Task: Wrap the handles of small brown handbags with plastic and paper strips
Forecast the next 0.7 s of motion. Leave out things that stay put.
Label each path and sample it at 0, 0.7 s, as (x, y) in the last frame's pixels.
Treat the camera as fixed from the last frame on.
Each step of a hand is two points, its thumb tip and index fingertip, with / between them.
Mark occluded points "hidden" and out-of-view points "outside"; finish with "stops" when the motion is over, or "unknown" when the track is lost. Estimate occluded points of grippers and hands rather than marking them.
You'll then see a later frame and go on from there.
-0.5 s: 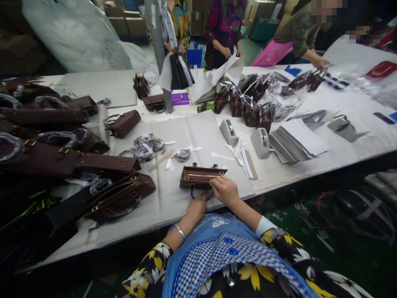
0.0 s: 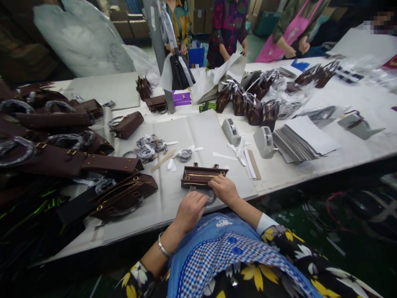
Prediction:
left hand: (203, 205)/(209, 201) (209, 186)/(212, 179)
right hand: (211, 185)/(210, 187) (245, 169)/(242, 169)

